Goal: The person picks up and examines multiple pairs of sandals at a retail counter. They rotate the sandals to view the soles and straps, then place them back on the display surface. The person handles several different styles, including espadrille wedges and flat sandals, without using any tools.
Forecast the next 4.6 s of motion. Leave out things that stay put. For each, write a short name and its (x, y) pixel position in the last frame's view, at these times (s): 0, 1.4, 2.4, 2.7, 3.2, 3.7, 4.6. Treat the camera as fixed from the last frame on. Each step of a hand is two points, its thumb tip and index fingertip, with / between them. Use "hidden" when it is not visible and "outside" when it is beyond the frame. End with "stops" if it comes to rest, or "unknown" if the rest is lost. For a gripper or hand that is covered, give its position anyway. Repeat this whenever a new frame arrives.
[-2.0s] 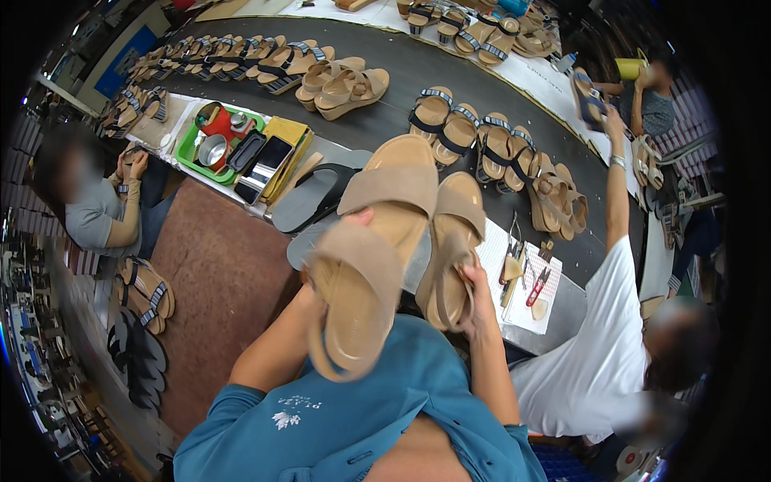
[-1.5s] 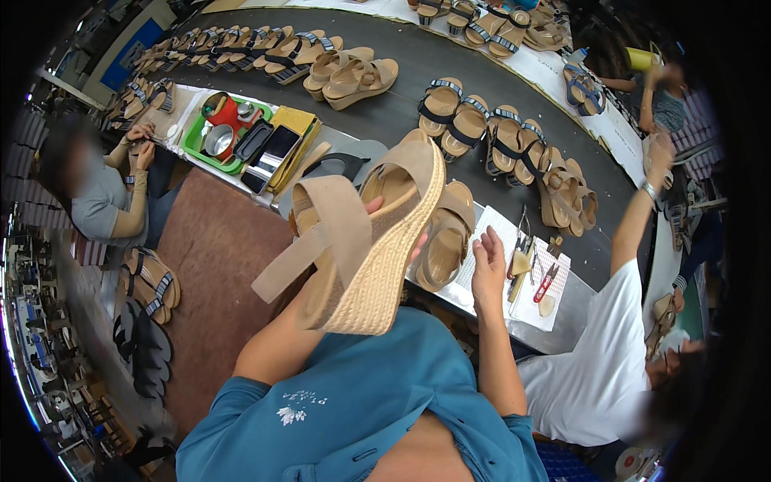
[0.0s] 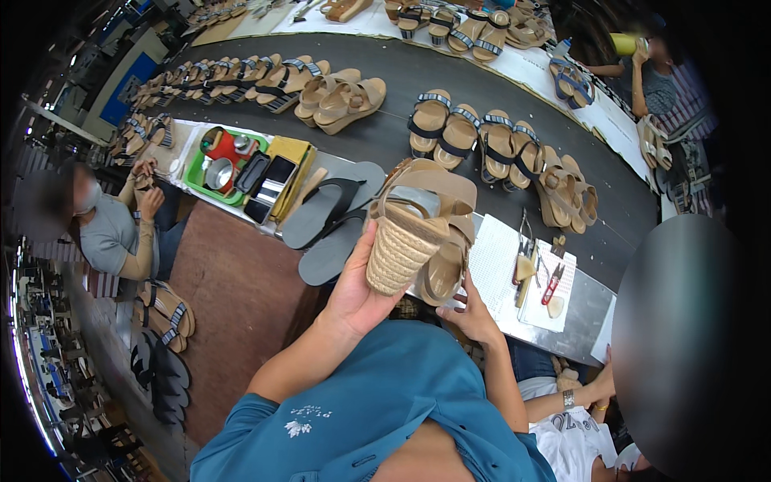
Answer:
beige espadrille wedge sandal: (412, 223) (452, 222) hidden hidden hidden hidden hidden
beige espadrille wedge sandal: (446, 259) (497, 242) (466, 263) (465, 263) (463, 267) (462, 278) (463, 276)
red-handled thread snips: (553, 282) (553, 282) (553, 282) (553, 282) (553, 282) (553, 282) (581, 271)
left hand: (367, 227)/(398, 217) (465, 258)/(467, 220) (433, 267)/(444, 245) (436, 275)/(446, 250) (452, 298)/(448, 267) (451, 303)/(448, 274) (471, 230)/(461, 196)
right hand: (441, 305)/(469, 266) (510, 285)/(538, 247) (528, 274)/(534, 255) (527, 280)/(533, 261) (488, 299)/(495, 290) (492, 293)/(505, 290) (573, 277)/(581, 258)

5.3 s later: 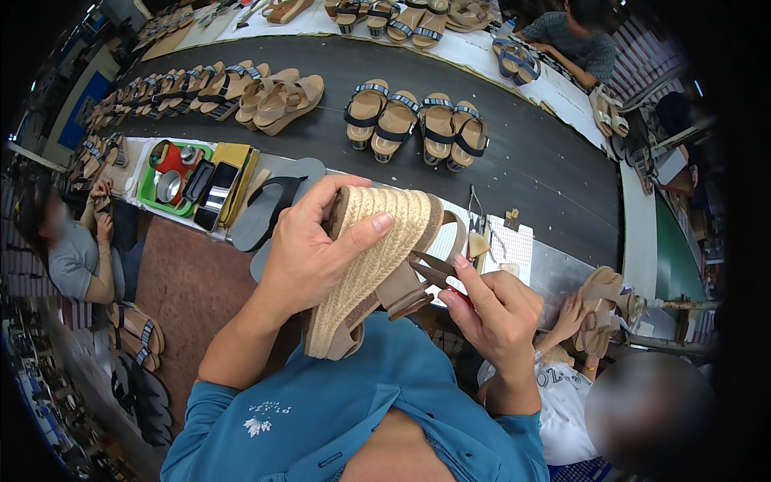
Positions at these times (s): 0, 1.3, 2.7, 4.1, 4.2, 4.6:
beige espadrille wedge sandal: (376, 265) (380, 244) (360, 247) (407, 215) (404, 207) (467, 228)
red-handled thread snips: (438, 274) (427, 255) (443, 249) hidden hidden hidden
left hand: (387, 217)/(369, 190) (393, 229)/(360, 191) (356, 204)/(336, 180) (372, 237)/(382, 212) (363, 234)/(376, 211) (367, 266)/(367, 218)
right hand: (443, 295)/(457, 256) (410, 263)/(422, 248) (444, 257)/(447, 260) (445, 259)/(455, 216) (422, 270)/(450, 216) (492, 249)/(437, 224)

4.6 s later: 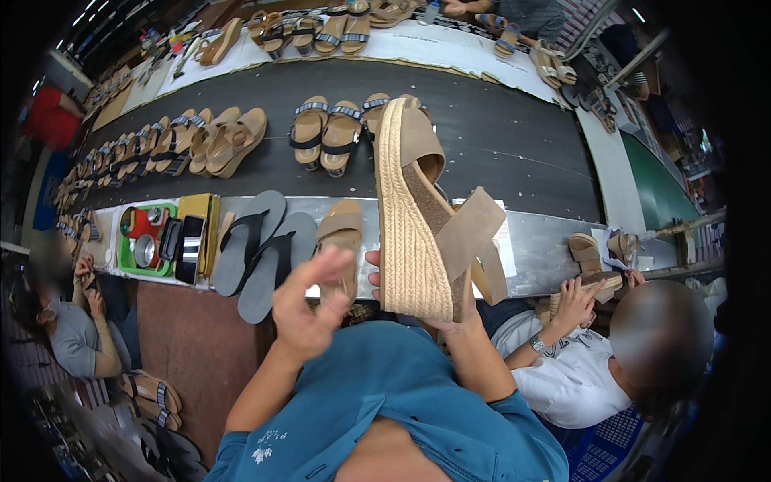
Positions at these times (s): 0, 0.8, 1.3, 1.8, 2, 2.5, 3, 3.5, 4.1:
beige espadrille wedge sandal: (340, 245) (340, 245) (340, 245) (338, 252) (333, 256) (350, 243) (352, 226) (354, 202) (381, 285)
beige espadrille wedge sandal: (424, 223) (401, 217) (426, 231) (439, 220) (425, 228) (399, 253) (388, 255) (392, 242) (407, 236)
left hand: (333, 287)/(323, 240) (362, 263)/(357, 224) (307, 259)/(302, 234) (331, 268)/(328, 257) (315, 261)/(322, 258) (355, 280)/(328, 241) (351, 271)/(365, 251) (376, 267)/(355, 232) (393, 215)/(383, 196)
right hand: (454, 237)/(394, 227) (408, 258)/(392, 242) (464, 241)/(402, 230) (475, 231)/(410, 218) (457, 231)/(404, 225) (408, 244)/(382, 255) (403, 244)/(371, 259) (403, 239)/(365, 261) (436, 226)/(436, 206)

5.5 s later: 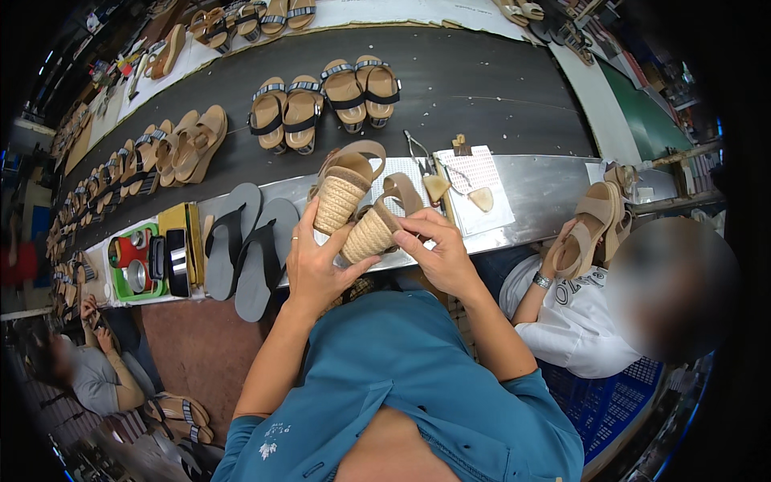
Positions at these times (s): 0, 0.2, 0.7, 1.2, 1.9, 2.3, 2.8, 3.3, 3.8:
beige espadrille wedge sandal: (343, 187) (344, 190) (351, 208) (345, 205) (324, 219) (322, 212) (329, 186) (305, 168) (300, 182)
beige espadrille wedge sandal: (379, 225) (380, 225) (398, 243) (394, 240) (349, 292) (346, 281) (352, 236) (335, 240) (335, 285)
red-handled thread snips: hidden hidden (405, 211) hidden hidden hidden (432, 195) hidden hidden
left hand: (374, 257)/(352, 224) (376, 259)/(355, 227) (392, 271)/(371, 240) (385, 271)/(366, 236) (333, 322)/(322, 266) (332, 310)/(322, 255) (347, 264)/(332, 222) (326, 267)/(312, 207) (324, 318)/(308, 237)
right hand: (398, 234)/(394, 217) (395, 224)/(394, 219) (412, 225)/(415, 235) (401, 211)/(413, 232) (349, 208)/(344, 214) (352, 202)/(347, 202) (342, 183)/(342, 180) (347, 180)/(326, 150) (355, 196)/(333, 169)

